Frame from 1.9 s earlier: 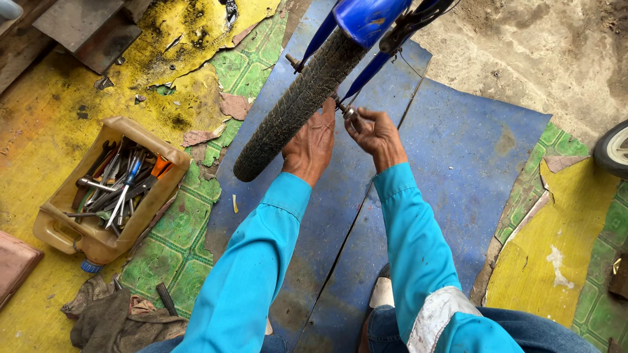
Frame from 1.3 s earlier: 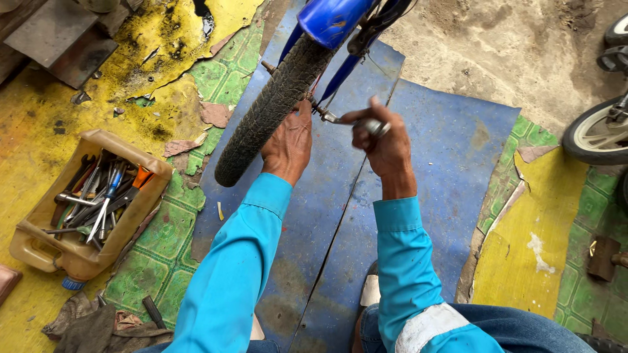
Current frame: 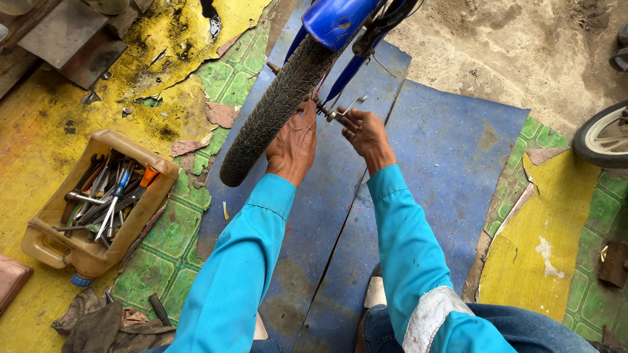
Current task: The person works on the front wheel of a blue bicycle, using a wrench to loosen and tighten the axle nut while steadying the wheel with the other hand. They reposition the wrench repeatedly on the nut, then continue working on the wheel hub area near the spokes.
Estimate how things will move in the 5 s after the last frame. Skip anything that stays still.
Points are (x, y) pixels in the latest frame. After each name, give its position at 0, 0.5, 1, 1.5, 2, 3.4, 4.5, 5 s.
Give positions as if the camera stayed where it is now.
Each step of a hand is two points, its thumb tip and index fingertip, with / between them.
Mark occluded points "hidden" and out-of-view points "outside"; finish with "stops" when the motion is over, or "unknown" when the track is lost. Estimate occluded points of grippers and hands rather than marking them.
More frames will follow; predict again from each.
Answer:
silver offset ring wrench: (347, 109) (373, 106) (331, 132) (334, 123) (335, 125) (336, 148) (343, 154) (344, 150)
right hand: (354, 109)/(349, 109) (391, 96)/(371, 106) (330, 133)/(339, 125) (328, 129)/(328, 125) (328, 127)/(327, 126) (331, 114)/(332, 117) (341, 113)/(330, 121) (330, 121)/(334, 113)

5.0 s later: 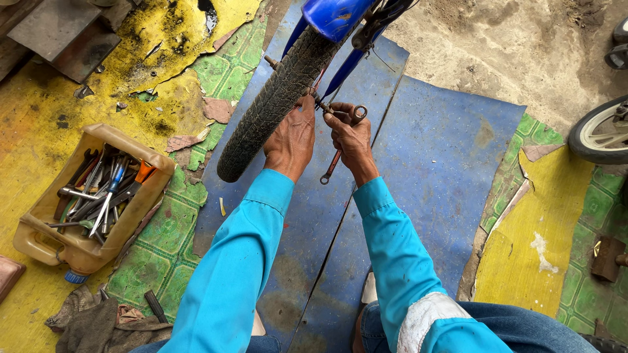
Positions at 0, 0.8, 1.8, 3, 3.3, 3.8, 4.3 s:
silver offset ring wrench: (341, 146) (343, 146) (346, 154) (354, 146) (364, 147) (397, 148) (449, 196)
dark open-end wrench: hidden hidden hidden (295, 115) (278, 67) (356, 108) (342, 105)
blue bicycle's front wheel with fork and fender: (286, 89) (286, 89) (286, 89) (286, 89) (306, 90) (323, 88) (320, 92)
small rusty axle nut: (330, 111) (333, 113) (323, 142) stops
left hand: (301, 128)/(298, 101) (302, 127)/(299, 102) (302, 123)/(298, 98) (311, 102)/(302, 104) (292, 88)/(288, 93) (377, 127)/(366, 134) (347, 113)/(353, 133)
right hand: (327, 117)/(331, 108) (329, 117)/(335, 108) (340, 116)/(335, 117) (349, 101)/(342, 102) (354, 101)/(346, 103) (400, 99)/(387, 103) (428, 146)/(393, 152)

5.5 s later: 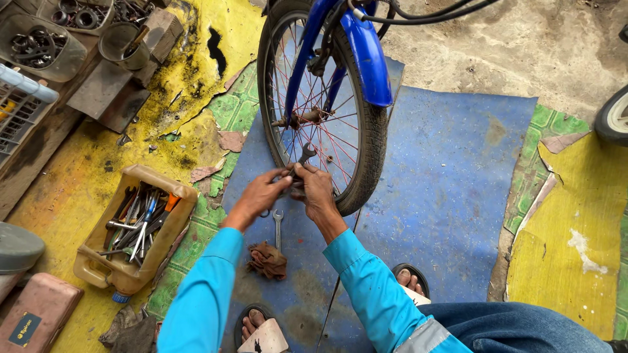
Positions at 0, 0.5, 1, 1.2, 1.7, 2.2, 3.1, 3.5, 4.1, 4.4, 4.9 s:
silver offset ring wrench: (280, 186) (229, 203) (267, 187) (268, 183) (268, 184) (270, 184) (266, 175) (271, 170) (272, 143) stops
dark open-end wrench: (299, 165) (304, 165) (297, 149) stops
left hand: (290, 178)/(288, 170) (241, 173)/(249, 184) (272, 157)/(279, 163) (272, 153)/(280, 152) (275, 155)/(285, 166) (279, 154)/(285, 162) (268, 141)/(266, 139) (276, 140)/(274, 134) (275, 141)/(274, 129) stops
right hand: (297, 164)/(289, 168) (299, 167)/(297, 163) (297, 156)/(296, 147) (295, 153)/(295, 143) (292, 156)/(293, 143) (294, 154)/(293, 148) stops

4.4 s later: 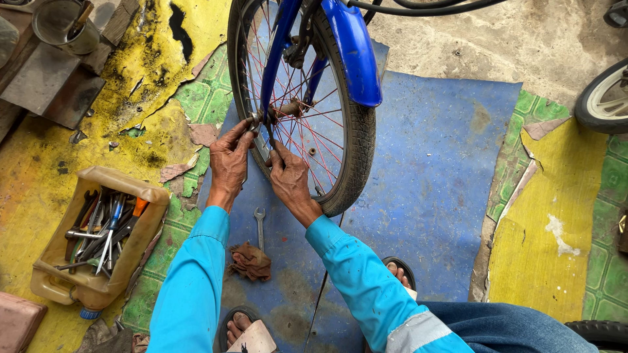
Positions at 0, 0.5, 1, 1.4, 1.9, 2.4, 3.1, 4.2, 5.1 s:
silver offset ring wrench: (248, 139) (250, 137) (247, 144) (250, 155) (255, 157) (258, 156) (263, 157) (273, 139) (226, 71)
dark open-end wrench: (272, 138) (273, 140) (273, 140) (273, 138) (273, 138) (276, 140) (279, 138) hidden (279, 151)
left hand: (252, 134)/(251, 119) (253, 136)/(251, 119) (252, 140)/(257, 142) (254, 155)/(256, 169) (259, 159)/(249, 162) (270, 172)/(256, 159) (274, 170)/(262, 163) (304, 134)/(287, 155) outside
right hand: (272, 153)/(269, 140) (272, 155)/(270, 142) (272, 153)/(271, 141) (274, 153)/(273, 142) (272, 152)/(273, 142) (281, 154)/(279, 141) (282, 151)/(285, 143) (285, 155)/(281, 149) (283, 163)/(286, 155)

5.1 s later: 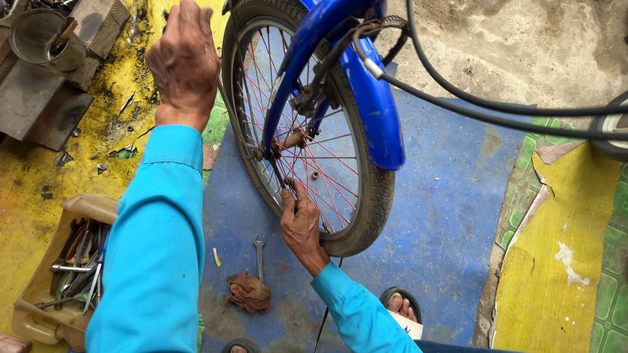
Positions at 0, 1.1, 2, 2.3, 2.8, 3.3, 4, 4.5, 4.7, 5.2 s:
silver offset ring wrench: (224, 98) (238, 167) (258, 185) (264, 189) (274, 194) (272, 181) (239, 101) (223, 87) (219, 91) (222, 122)
dark open-end wrench: (280, 176) (284, 175) (284, 160) (283, 159) (283, 156) (282, 160) (280, 166) (282, 172) stops
left hand: (203, 11)/(200, 16) (224, 167)/(229, 177) (264, 215)/(251, 215) (274, 220)/(269, 226) (310, 222)/(289, 218) (311, 204)/(287, 186) (254, 63)/(231, 72) (210, 26)/(191, 36) (199, 32)/(181, 40) (189, 85)/(194, 87)
right hand: (285, 191)/(287, 180) (288, 188)/(290, 179) (288, 174)/(289, 167) (288, 174)/(290, 166) (288, 172)/(291, 167) (277, 179)/(283, 172) (285, 181)/(285, 173) (286, 186)/(287, 178) (288, 187)/(290, 177) (290, 190)/(292, 179)

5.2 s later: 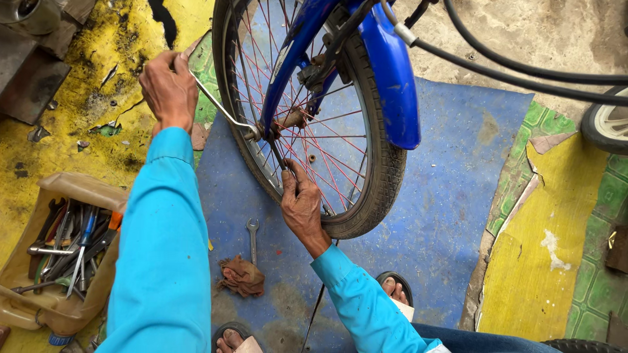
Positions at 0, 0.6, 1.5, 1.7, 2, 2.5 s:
silver offset ring wrench: (213, 100) (230, 146) (257, 170) (264, 174) (270, 177) (272, 141)
dark open-end wrench: (279, 158) (280, 155) (281, 143) (281, 140) (280, 140) hidden
left hand: (178, 58)/(183, 60) (213, 150)/(212, 158) (268, 213)/(256, 207) (279, 216)/(268, 213) (304, 212)/(286, 205) (311, 149)/(297, 146)
right hand: (285, 173)/(287, 162) (283, 168)/(286, 158) (284, 156)/(286, 148) (284, 155)/(286, 148) (283, 153)/(286, 145) (276, 160)/(287, 150)

